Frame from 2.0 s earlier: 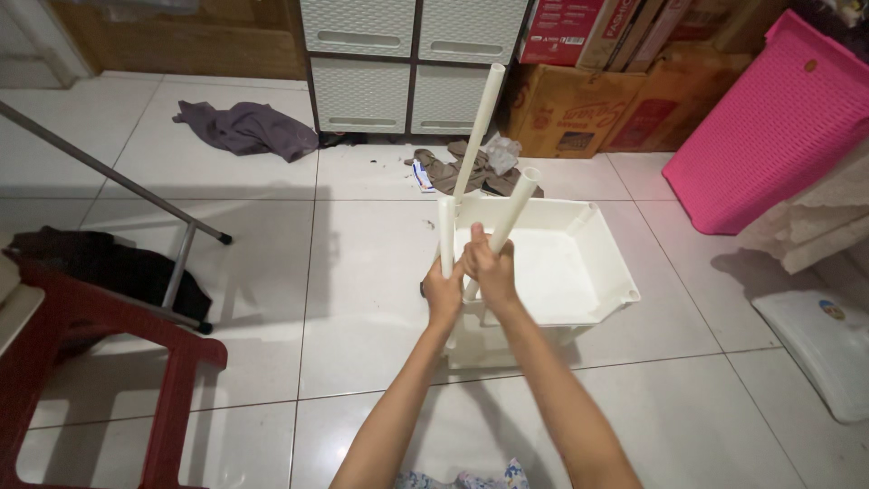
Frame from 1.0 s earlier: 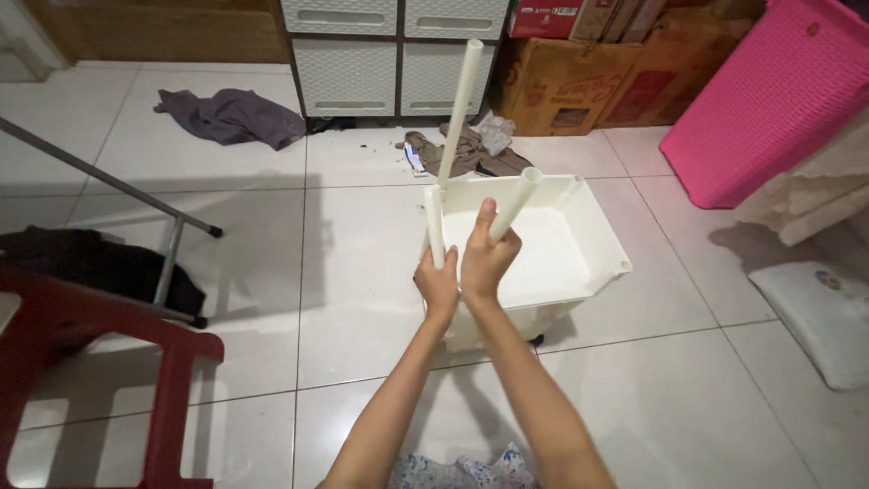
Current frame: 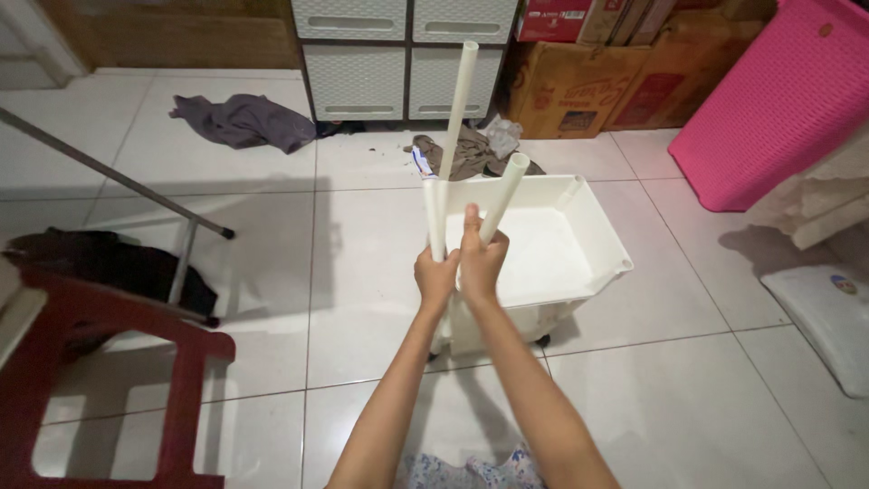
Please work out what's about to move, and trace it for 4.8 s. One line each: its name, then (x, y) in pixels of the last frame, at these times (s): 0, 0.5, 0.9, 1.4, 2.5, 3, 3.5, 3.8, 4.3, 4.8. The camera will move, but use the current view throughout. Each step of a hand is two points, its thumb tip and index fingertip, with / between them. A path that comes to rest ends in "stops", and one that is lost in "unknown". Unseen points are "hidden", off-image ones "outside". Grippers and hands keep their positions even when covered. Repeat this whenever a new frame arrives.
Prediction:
white plastic cart: (527, 258) (527, 258) (520, 263) (511, 277) stops
white plastic tube: (490, 221) (485, 217) (467, 221) (463, 234) (463, 234) (471, 236) stops
white plastic tube: (458, 113) (458, 113) (458, 113) (467, 127) (457, 124) (457, 124) (457, 124) (454, 130) (451, 141) (458, 133)
white plastic tube: (440, 244) (434, 239) (428, 244) (420, 243) (432, 244) (431, 240) (431, 244) (437, 244) (437, 245) (432, 250)
white plastic tube: (433, 244) (427, 239) (420, 244) (416, 242) (428, 244) (427, 240) (427, 244) (433, 244) (433, 245) (427, 250)
left hand: (455, 251)/(449, 257) (452, 244)/(446, 252) (441, 250)/(439, 252) (437, 250)/(432, 254) (444, 254)/(444, 253) (447, 242)/(440, 244) (442, 249)/(441, 242) (446, 248)/(444, 237) (446, 251)/(443, 240) (441, 257)/(442, 251)
right hand: (468, 213)/(466, 249) (458, 208)/(475, 241) (463, 206)/(453, 230) (433, 131)/(448, 150) (477, 170)/(482, 156) (450, 237)/(452, 271) (510, 161)/(522, 122) (433, 65)/(476, 27) (426, 100)/(469, 45) (449, 86)/(457, 79)

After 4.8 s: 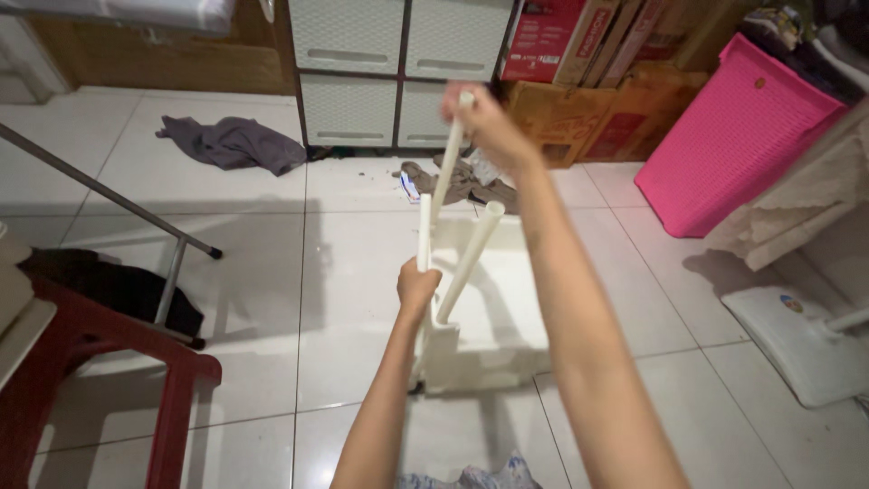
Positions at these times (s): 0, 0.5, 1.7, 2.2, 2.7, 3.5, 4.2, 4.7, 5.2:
white plastic cart: (492, 302) (492, 302) (449, 290) (412, 290) (414, 296) (414, 296) (414, 296) (414, 296) (411, 314)
white plastic tube: (451, 152) (448, 154) (355, 135) stops
white plastic tube: (425, 266) (421, 265) (308, 222) (447, 236) (462, 229) (548, 174) (534, 156) (531, 159) (542, 188)
white plastic tube: (421, 266) (416, 270) (287, 224) (433, 242) (441, 253) (445, 252) (445, 255) (496, 292) (495, 307)
left hand: (434, 273)/(435, 267) (431, 279)/(430, 277) (317, 207)/(327, 224) (454, 227)/(463, 228) (463, 255)/(477, 220) (464, 262)/(473, 257) (463, 262)/(465, 251) (503, 325)/(503, 322) (492, 338)/(502, 340)
right hand: (441, 107)/(449, 101) (424, 170)/(426, 195) (532, 280)/(537, 257) (499, 275)/(506, 257) (464, 249)/(465, 231) (535, 181)/(538, 173) (524, 166)/(530, 166) (524, 169)/(528, 169) (533, 202)/(529, 194)

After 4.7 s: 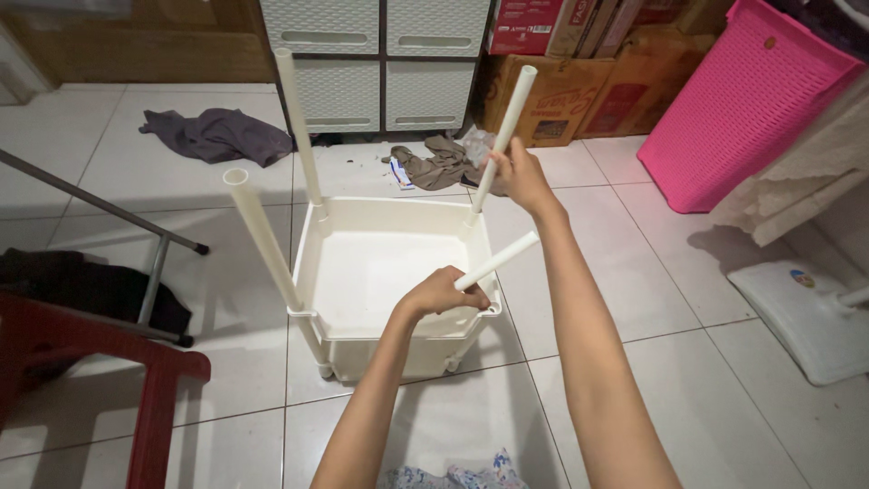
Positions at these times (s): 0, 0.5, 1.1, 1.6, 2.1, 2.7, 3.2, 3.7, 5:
white plastic cart: (391, 285) (389, 297) (397, 299) (397, 299) (397, 299) (397, 299) (397, 299) (382, 305) (372, 310)
white plastic tube: (501, 143) (510, 170) (534, 170) (525, 170) (519, 172) (522, 169) (521, 175) (510, 182) (491, 184)
white plastic tube: (475, 274) (475, 287) (451, 241) (447, 263) (443, 264) (443, 265) (444, 269) (432, 266) (432, 266)
left hand: (479, 304)/(480, 301) (468, 316)/(478, 318) (450, 282)/(438, 272) (448, 273)/(439, 272) (446, 275)/(442, 276) (450, 274)/(443, 275) (447, 273)/(433, 262) (527, 197)/(504, 185) (490, 175)/(495, 203)
right hand: (494, 152)/(499, 153) (502, 184)/(498, 176) (511, 156)/(531, 184) (514, 145)/(508, 179) (499, 161)/(506, 191) (488, 193)/(507, 211) (487, 202)/(497, 214) (474, 260)/(471, 252) (469, 261)/(468, 264)

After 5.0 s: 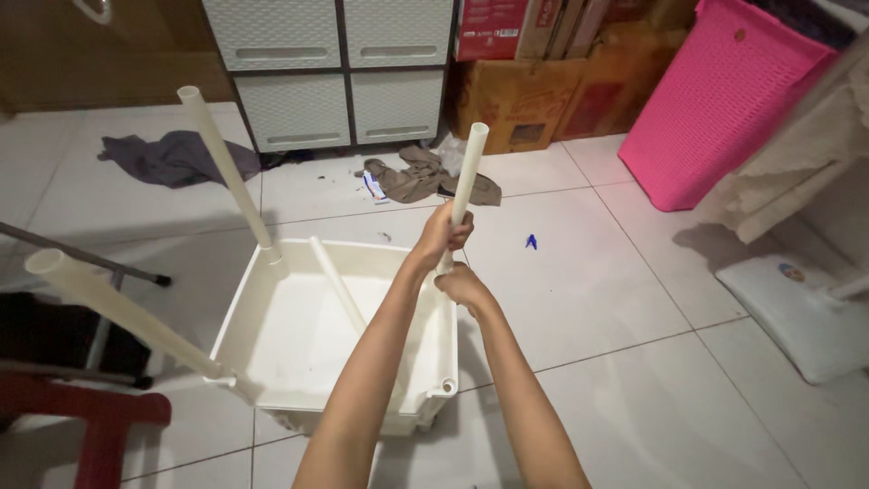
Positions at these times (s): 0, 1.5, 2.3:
white plastic tube: (460, 201) (457, 198) (441, 176)
white plastic tube: (350, 310) (350, 310) (332, 316)
left hand: (455, 194)/(462, 222) (468, 209)/(463, 224) (343, 297)/(292, 272)
right hand: (441, 280)/(441, 283) (430, 277)/(431, 276) (425, 260)/(423, 255)

